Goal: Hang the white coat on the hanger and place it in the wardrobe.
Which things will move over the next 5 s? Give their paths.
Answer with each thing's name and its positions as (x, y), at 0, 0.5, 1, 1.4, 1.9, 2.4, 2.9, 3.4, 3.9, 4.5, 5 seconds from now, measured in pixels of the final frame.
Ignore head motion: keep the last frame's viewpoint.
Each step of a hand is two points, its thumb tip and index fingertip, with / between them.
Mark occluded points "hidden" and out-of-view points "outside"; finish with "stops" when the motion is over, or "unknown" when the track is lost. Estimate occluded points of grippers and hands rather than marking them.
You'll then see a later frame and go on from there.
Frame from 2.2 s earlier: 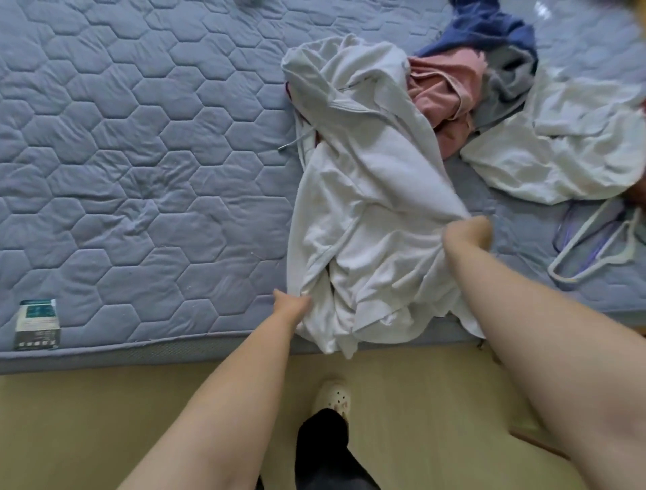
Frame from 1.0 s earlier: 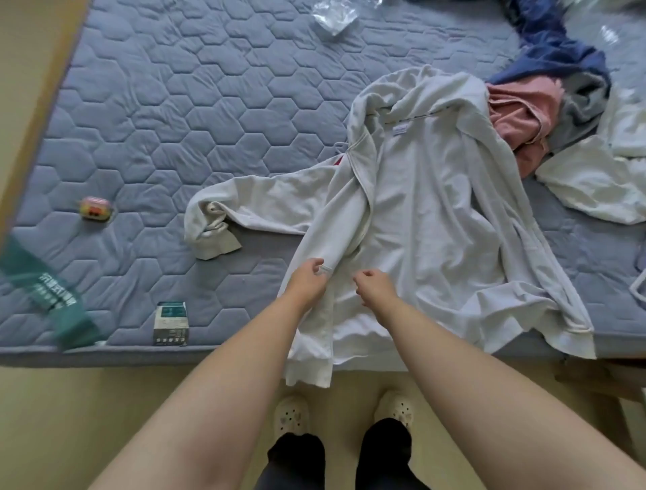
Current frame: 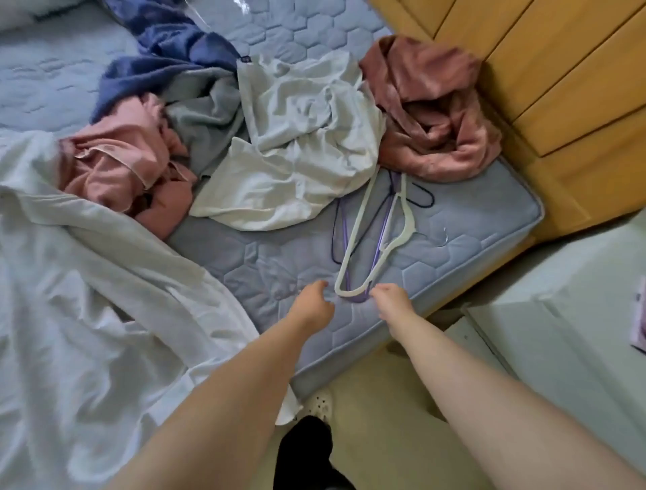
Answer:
white hooded coat with red stripes: (76, 313) (76, 313) (76, 313) (76, 313) (76, 313) (73, 346) (55, 358) outside outside outside outside
white hanger with metal hook: (378, 227) (387, 228) (379, 227) (281, 225) (42, 266) (20, 311) (22, 314) outside outside outside outside
left hand: (328, 302)/(324, 281) (356, 279)/(359, 284) (323, 274)/(335, 279) (187, 312)/(195, 320) outside outside outside outside unknown
right hand: (369, 292)/(367, 292) (384, 261)/(381, 263) (378, 243)/(368, 246) (244, 263)/(224, 272) (14, 292)/(23, 302) (12, 334)/outside (9, 323)/outside outside unknown

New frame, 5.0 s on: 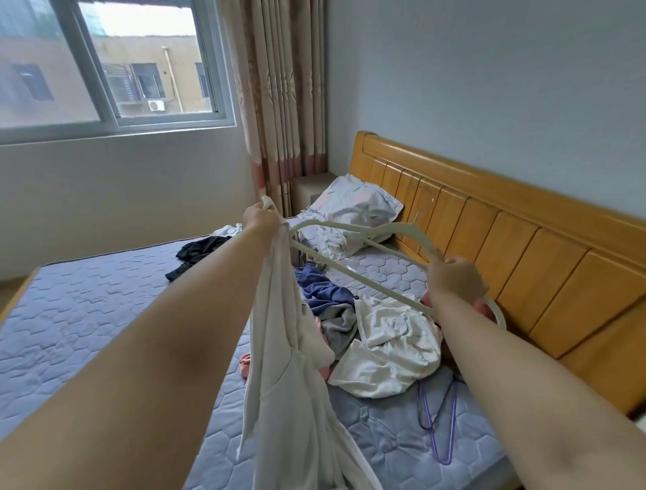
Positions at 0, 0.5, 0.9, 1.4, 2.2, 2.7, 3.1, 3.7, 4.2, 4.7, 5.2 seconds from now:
white hooded coat with red stripes: (291, 379) (295, 383) (298, 390) (306, 402) (308, 367) (306, 359) (320, 332) (326, 316) (329, 350) (337, 366) (336, 326)
white hanger with metal hook: (389, 258) (389, 280) (376, 289) (360, 302) (344, 254) (350, 229) (336, 192) (297, 211) (307, 248) (327, 284) (325, 240)
left hand: (266, 219)/(278, 216) (282, 221)/(291, 223) (289, 234)/(300, 224) (323, 248)/(321, 238) (322, 253)/(306, 229) (325, 229)/(316, 215) (317, 204)/(307, 189) (276, 218)/(267, 208) (295, 262)/(284, 248) (301, 281)/(294, 268) (304, 254)/(296, 245)
right hand: (437, 243)/(439, 272) (436, 264)/(440, 290) (416, 271)/(423, 299) (390, 289)/(395, 317) (371, 234)/(380, 259) (376, 290)/(374, 288) (379, 296)/(379, 300) (405, 238)/(410, 245) (446, 283)/(443, 288) (440, 262)/(433, 265) (380, 201)/(373, 203)

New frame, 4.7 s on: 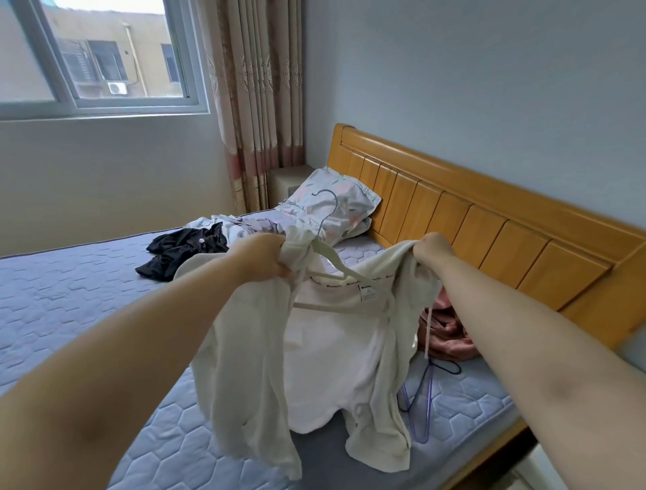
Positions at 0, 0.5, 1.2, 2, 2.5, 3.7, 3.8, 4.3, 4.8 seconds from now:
white hooded coat with red stripes: (323, 354) (322, 314) (331, 309) (330, 330) (321, 334) (328, 321) (330, 328) (330, 330) (334, 320)
white hanger with metal hook: (315, 273) (314, 229) (322, 213) (315, 242) (331, 261) (327, 232) (338, 246) (338, 241) (342, 230)
left hand: (289, 270)/(282, 257) (292, 243)/(284, 233) (309, 231)/(298, 226) (291, 250)/(284, 237) (308, 264)/(299, 255) (310, 247)/(299, 239) (315, 253)/(304, 242) (313, 250)/(304, 241) (293, 212)/(287, 227)
right hand: (422, 250)/(416, 254) (368, 190)/(362, 192) (383, 250)/(388, 258) (416, 200)/(413, 210) (396, 202)/(394, 214) (379, 209)/(375, 213) (376, 218)/(375, 224) (389, 221)/(398, 221) (389, 226)/(391, 236)

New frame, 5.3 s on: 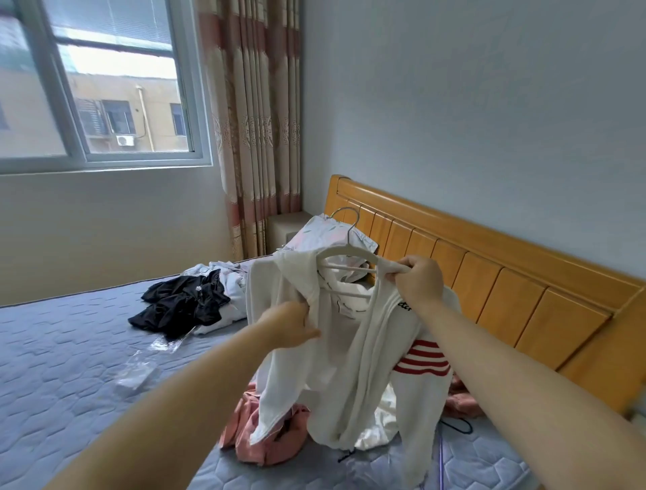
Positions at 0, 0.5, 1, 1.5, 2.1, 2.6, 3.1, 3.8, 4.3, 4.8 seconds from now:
white hooded coat with red stripes: (343, 354) (344, 372) (340, 410) (336, 417) (339, 411) (323, 408) (317, 404) (324, 426) (317, 412) (319, 376)
white hanger with metal hook: (345, 270) (338, 278) (336, 300) (317, 318) (298, 327) (282, 316) (271, 333) (291, 332) (316, 317) (325, 281)
left hand: (316, 325)/(303, 325) (297, 287)/(289, 280) (307, 291)/(317, 280) (303, 305)/(315, 300) (287, 313)/(301, 312) (267, 306)/(272, 298) (253, 321)/(267, 322) (269, 324)/(276, 318) (263, 312)/(267, 307) (277, 296)/(265, 294)
right hand: (391, 272)/(390, 275) (383, 270)/(382, 270) (381, 317)/(367, 300) (340, 327)/(339, 330) (396, 338)/(397, 333) (403, 310)/(397, 329) (423, 271)/(417, 273) (394, 308)/(390, 309) (375, 333)/(388, 336) (367, 254)/(387, 268)

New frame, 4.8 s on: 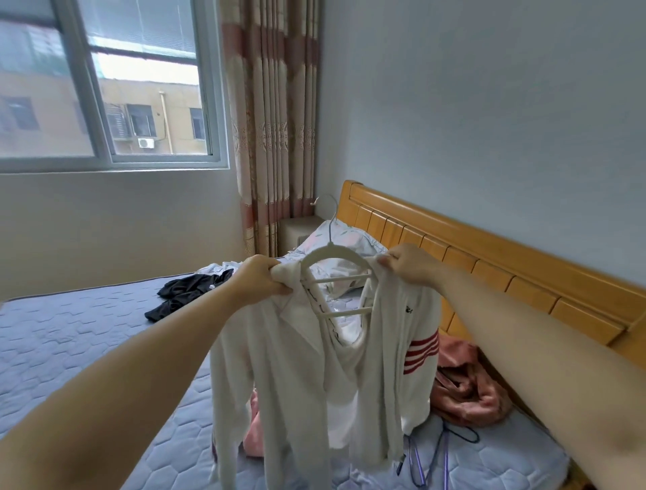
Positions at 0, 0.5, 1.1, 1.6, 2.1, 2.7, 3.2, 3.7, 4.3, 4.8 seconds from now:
white hooded coat with red stripes: (328, 369) (335, 372) (332, 353) (328, 364) (331, 376) (334, 367) (335, 376) (333, 369) (346, 366) (351, 366)
white hanger with metal hook: (336, 279) (343, 273) (341, 256) (339, 274) (340, 293) (336, 268) (343, 279) (346, 275) (366, 261) (383, 257)
left hand: (291, 292)/(279, 289) (298, 283)/(289, 280) (296, 271)/(289, 270) (295, 279)/(286, 280) (299, 295)/(292, 291) (294, 280)/(285, 276) (293, 270)/(305, 260) (302, 242)/(312, 236) (262, 267)/(246, 274) (232, 288)/(237, 286)
right hand: (377, 255)/(396, 269) (387, 221)/(377, 234) (385, 224)/(388, 226) (371, 204)/(371, 211) (382, 234)/(366, 227) (382, 260)/(378, 264) (394, 286)/(387, 294) (387, 283)/(385, 297) (415, 266)/(404, 277) (435, 261)/(419, 269)

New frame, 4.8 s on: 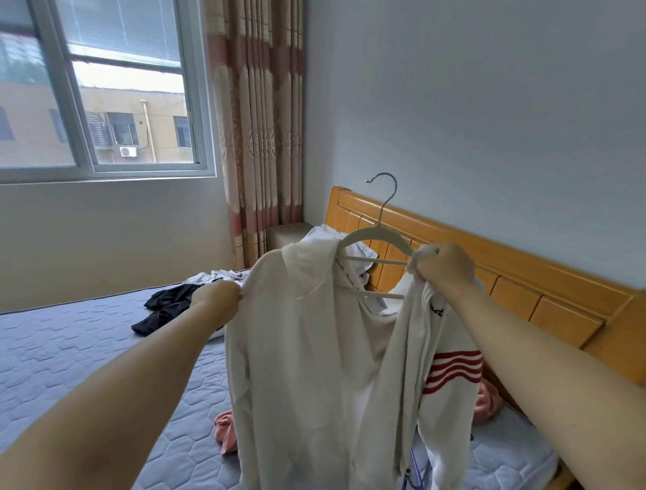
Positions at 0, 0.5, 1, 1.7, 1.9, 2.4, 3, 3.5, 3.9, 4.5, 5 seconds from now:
white hooded coat with red stripes: (348, 369) (353, 377) (353, 397) (371, 382) (365, 375) (349, 368) (395, 392) (499, 488) outside hidden hidden
white hanger with metal hook: (376, 261) (351, 276) (370, 310) (361, 288) (358, 272) (377, 279) (411, 277) (578, 360) outside hidden hidden
left hand: (226, 295)/(231, 293) (311, 290)/(302, 277) (329, 292)/(320, 290) (325, 291)/(319, 292) (323, 278)/(316, 276) (337, 279)/(326, 276) (368, 269)/(350, 270) (489, 308)/(482, 317) outside unknown
right hand: (426, 263)/(411, 271) (400, 268)/(402, 278) (395, 331)/(402, 329) (381, 255)/(391, 268) (380, 246)/(397, 268) (432, 291)/(435, 294) (457, 265)/(466, 292) outside unknown

